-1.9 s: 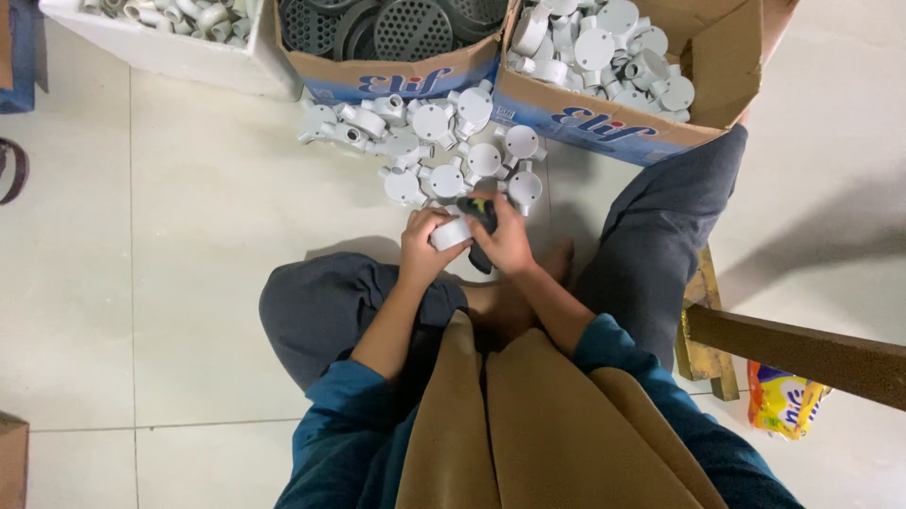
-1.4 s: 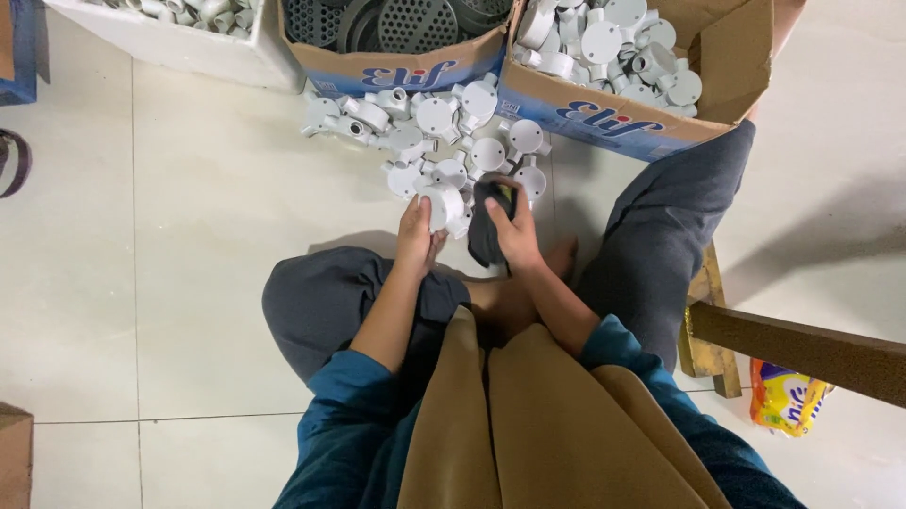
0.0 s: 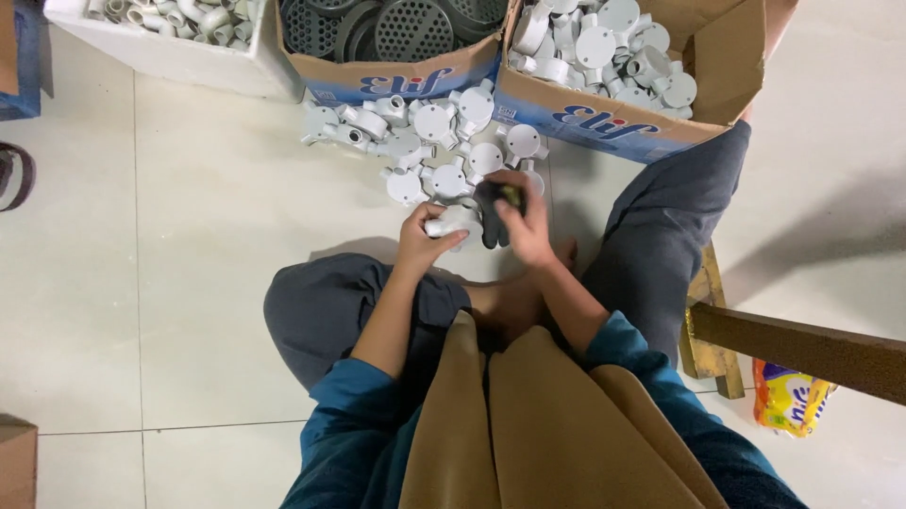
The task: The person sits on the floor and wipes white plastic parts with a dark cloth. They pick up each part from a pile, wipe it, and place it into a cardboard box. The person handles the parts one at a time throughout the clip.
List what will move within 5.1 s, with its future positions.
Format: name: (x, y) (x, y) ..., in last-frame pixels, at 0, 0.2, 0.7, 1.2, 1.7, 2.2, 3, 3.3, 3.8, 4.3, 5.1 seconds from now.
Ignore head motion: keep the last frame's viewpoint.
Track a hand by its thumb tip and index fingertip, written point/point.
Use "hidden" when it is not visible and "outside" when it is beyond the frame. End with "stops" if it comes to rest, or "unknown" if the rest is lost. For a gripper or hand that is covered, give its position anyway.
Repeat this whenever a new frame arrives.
dark cloth with green trim: (495, 209) (473, 222) (489, 234) (470, 228) (449, 238) (460, 228) (498, 239) (494, 247) (523, 211) (562, 90) (475, 223)
white plastic junction box: (454, 225) (446, 233) (451, 226) (456, 231) (433, 218) (440, 216) (449, 223) (446, 217) (493, 180) hidden hidden
white plastic junction box: hidden hidden hidden hidden hidden hidden hidden hidden (461, 224) (461, 216) (448, 196)
left hand: (466, 235)/(447, 215) (469, 238)/(452, 220) (440, 211)/(446, 205) (460, 229)/(455, 204) (422, 217)/(426, 182) (442, 239)/(444, 187) (424, 204)/(440, 203) (417, 201)/(430, 206) (437, 199)/(447, 183) (464, 240)/(458, 196) (467, 203)/(437, 174)
right hand: (497, 197)/(495, 174) (457, 229)/(456, 208) (486, 196)/(486, 192) (453, 223)/(456, 211) (437, 245)/(438, 229) (448, 238)/(451, 219) (472, 203)/(482, 197) (495, 194)/(486, 212) (521, 188)/(542, 179) (584, 57)/(594, 67) (465, 196)/(478, 171)

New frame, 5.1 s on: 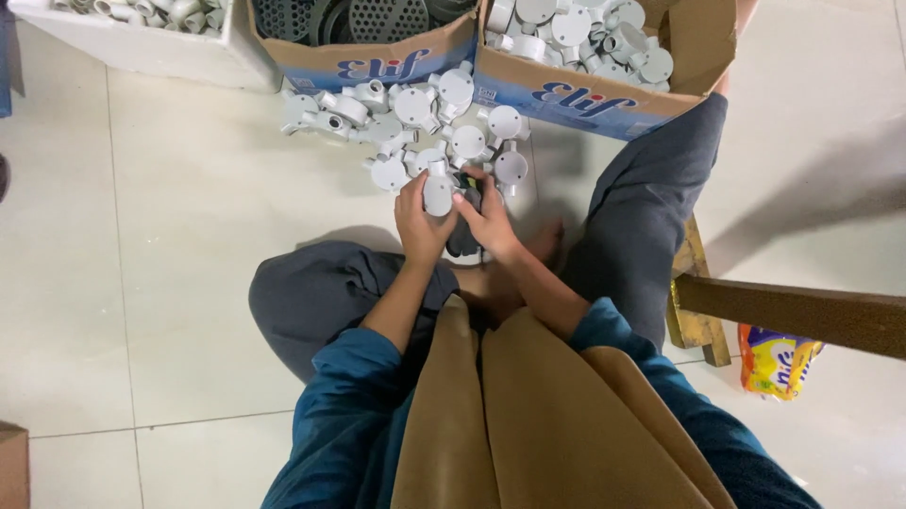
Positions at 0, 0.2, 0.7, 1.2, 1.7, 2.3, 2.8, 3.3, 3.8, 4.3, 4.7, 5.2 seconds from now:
dark cloth with green trim: (466, 221) (465, 218) (489, 204) (475, 205) (458, 170) (492, 205) (497, 257) (472, 222) (474, 232) (490, 222) (495, 231) (477, 245)
white plastic junction box: (439, 194) (435, 197) (459, 190) (438, 192) (401, 176) (431, 187) (427, 237) (432, 238) (440, 227) (432, 221) (420, 226) (421, 229)
left hand: (458, 200)/(427, 172) (454, 204)/(421, 174) (462, 212)/(429, 171) (426, 187)/(420, 172) (384, 180)/(373, 166) (422, 200)/(416, 178) (426, 236)/(417, 216) (438, 227)/(435, 216) (434, 209)/(422, 202) (446, 222)/(422, 196) (427, 215)/(422, 206) (421, 210)/(422, 213)
right hand: (456, 194)/(468, 169) (465, 191)/(460, 162) (491, 168)/(494, 161) (464, 164)/(464, 157) (417, 146)/(406, 122) (488, 150)/(501, 130) (476, 243)/(468, 214) (472, 215)/(469, 197) (457, 201)/(472, 184) (482, 179)/(504, 171) (465, 206)/(490, 174) (469, 248)/(456, 228)

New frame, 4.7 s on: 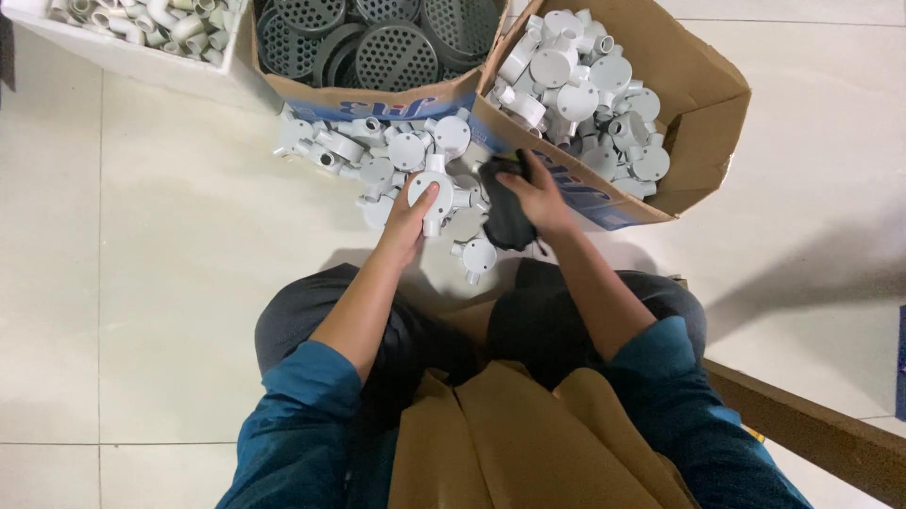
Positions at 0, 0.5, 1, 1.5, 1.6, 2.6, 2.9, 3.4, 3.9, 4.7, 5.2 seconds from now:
dark cloth with green trim: (507, 205) (487, 219) (478, 195) (469, 234) (473, 243) (458, 232) (487, 197) (470, 188) (490, 194) (451, 202) (460, 205)
white plastic junction box: (430, 194) (431, 198) (450, 214) (437, 192) (423, 185) (437, 195) (443, 185) (444, 199) (434, 183) (425, 188) (429, 174)
left hand: (439, 184)/(434, 175) (433, 178)/(433, 182) (470, 225)/(455, 195) (441, 200)/(437, 167) (433, 201)/(423, 163) (450, 220)/(443, 162) (453, 200)/(432, 155) (426, 188)/(428, 176) (413, 175)/(422, 158) (413, 178)/(430, 173) (407, 170)/(420, 152)
right hand: (480, 176)/(507, 147) (478, 221)/(468, 199) (463, 198)/(461, 176) (450, 181)/(470, 175) (447, 199)/(455, 191) (462, 239)/(430, 226) (490, 195)/(490, 158) (459, 195)/(457, 170) (492, 162)/(489, 152) (439, 210)/(433, 180) (456, 183)/(475, 159)

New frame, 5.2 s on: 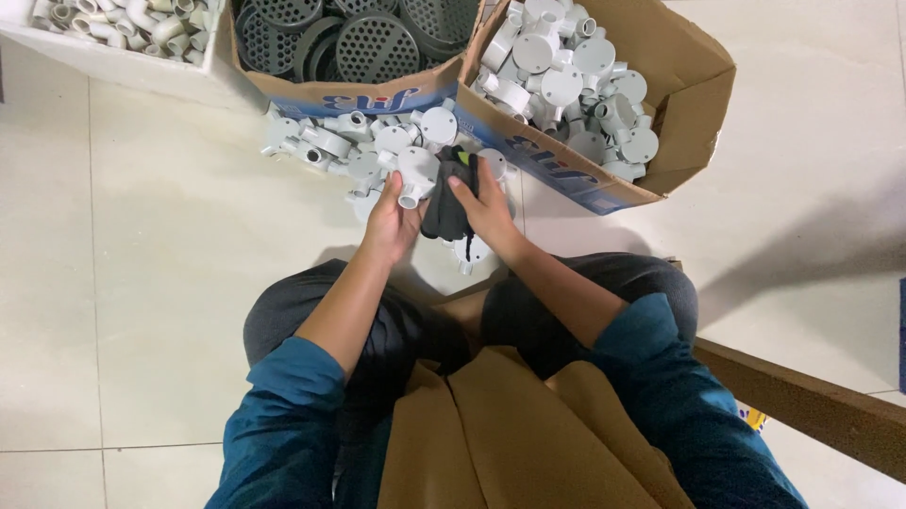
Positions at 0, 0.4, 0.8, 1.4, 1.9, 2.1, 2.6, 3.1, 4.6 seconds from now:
dark cloth with green trim: (450, 201) (457, 207) (464, 194) (474, 209) (548, 141) (535, 141) (501, 176) (470, 179) (480, 188)
white plastic junction box: (418, 171) (409, 164) (419, 168) (429, 174) (556, 75) (514, 92) stops
white plastic junction box: (470, 249) (470, 249) (470, 249) (470, 249) (470, 249) (480, 241) (438, 228) (435, 188) (441, 204)
left hand: (396, 169)/(409, 150) (379, 164)/(410, 151) (393, 167)/(422, 162) (407, 169)/(419, 158) (480, 281)/(495, 247) (464, 282)/(485, 256) (442, 251)/(450, 235) (426, 173)/(434, 157) (466, 211)/(454, 194)
right hand: (444, 179)/(463, 154) (439, 178)/(466, 151) (463, 174)/(478, 145) (456, 186)/(465, 173) (558, 94)/(551, 98) (541, 95)/(529, 99) (512, 150)/(492, 143) (467, 156)/(485, 146) (460, 168)/(473, 168)

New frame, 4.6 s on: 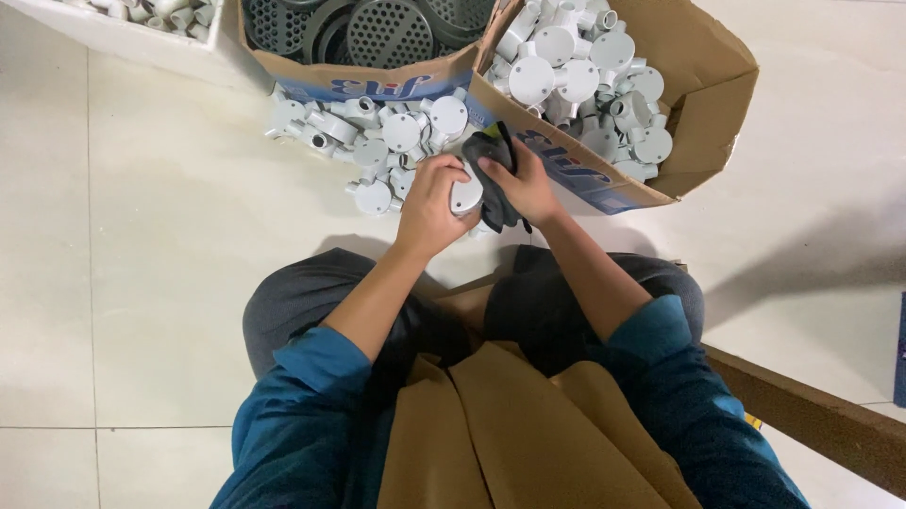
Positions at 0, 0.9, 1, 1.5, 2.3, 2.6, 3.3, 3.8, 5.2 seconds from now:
dark cloth with green trim: (493, 177) (489, 192) (485, 209) (480, 192) (467, 202) (487, 182) (483, 168) (484, 177) (497, 173)
white plastic junction box: (462, 191) (448, 176) (453, 183) (443, 173) (434, 173) (454, 176) (462, 177) (457, 179) (454, 162)
left hand: (478, 200)/(467, 182) (418, 154)/(439, 144) (432, 158)/(453, 143) (441, 166)/(426, 146) (420, 149)/(425, 152) (441, 151)/(460, 170) (444, 164)/(453, 147) (430, 165)/(447, 150) (447, 166)/(437, 158)
right hand: (474, 156)/(486, 156) (475, 151)/(491, 141) (462, 180)/(468, 154) (463, 167)/(482, 145) (452, 196)/(483, 163) (474, 170)/(501, 140) (474, 158)/(493, 133) (473, 162)/(504, 141) (487, 149)/(504, 124)

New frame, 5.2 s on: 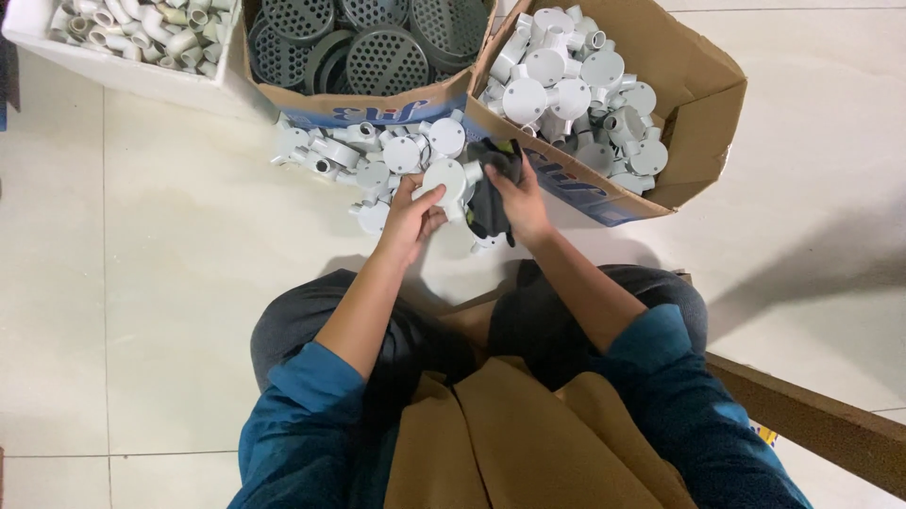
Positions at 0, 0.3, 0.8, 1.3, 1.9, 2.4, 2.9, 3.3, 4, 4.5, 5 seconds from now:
dark cloth with green trim: (493, 191) (502, 188) (492, 198) (483, 194) (471, 189) (475, 204) (471, 213) (519, 199) (545, 154) (500, 182) (473, 213)
white plastic junction box: (446, 184) (454, 182) (461, 185) (455, 189) (448, 189) (448, 196) (440, 180) (484, 148) (656, 82) stops
left hand: (444, 186)/(434, 178) (444, 186)/(441, 174) (465, 194)/(449, 173) (439, 185)/(440, 176) (436, 185)/(448, 180) (421, 189)/(433, 188) (434, 179)/(424, 181) (452, 186)/(451, 165) (442, 238)/(431, 203) (431, 220)/(432, 201) (429, 211)/(423, 191)
right hand: (482, 168)/(497, 143) (505, 162)/(506, 153) (465, 181)/(503, 152) (473, 178)/(505, 158) (457, 191)/(468, 159) (456, 189)/(483, 170) (444, 201)/(486, 169) (498, 163)/(505, 156) (561, 108)/(539, 114) (509, 152)/(501, 150) (452, 186)/(471, 184)

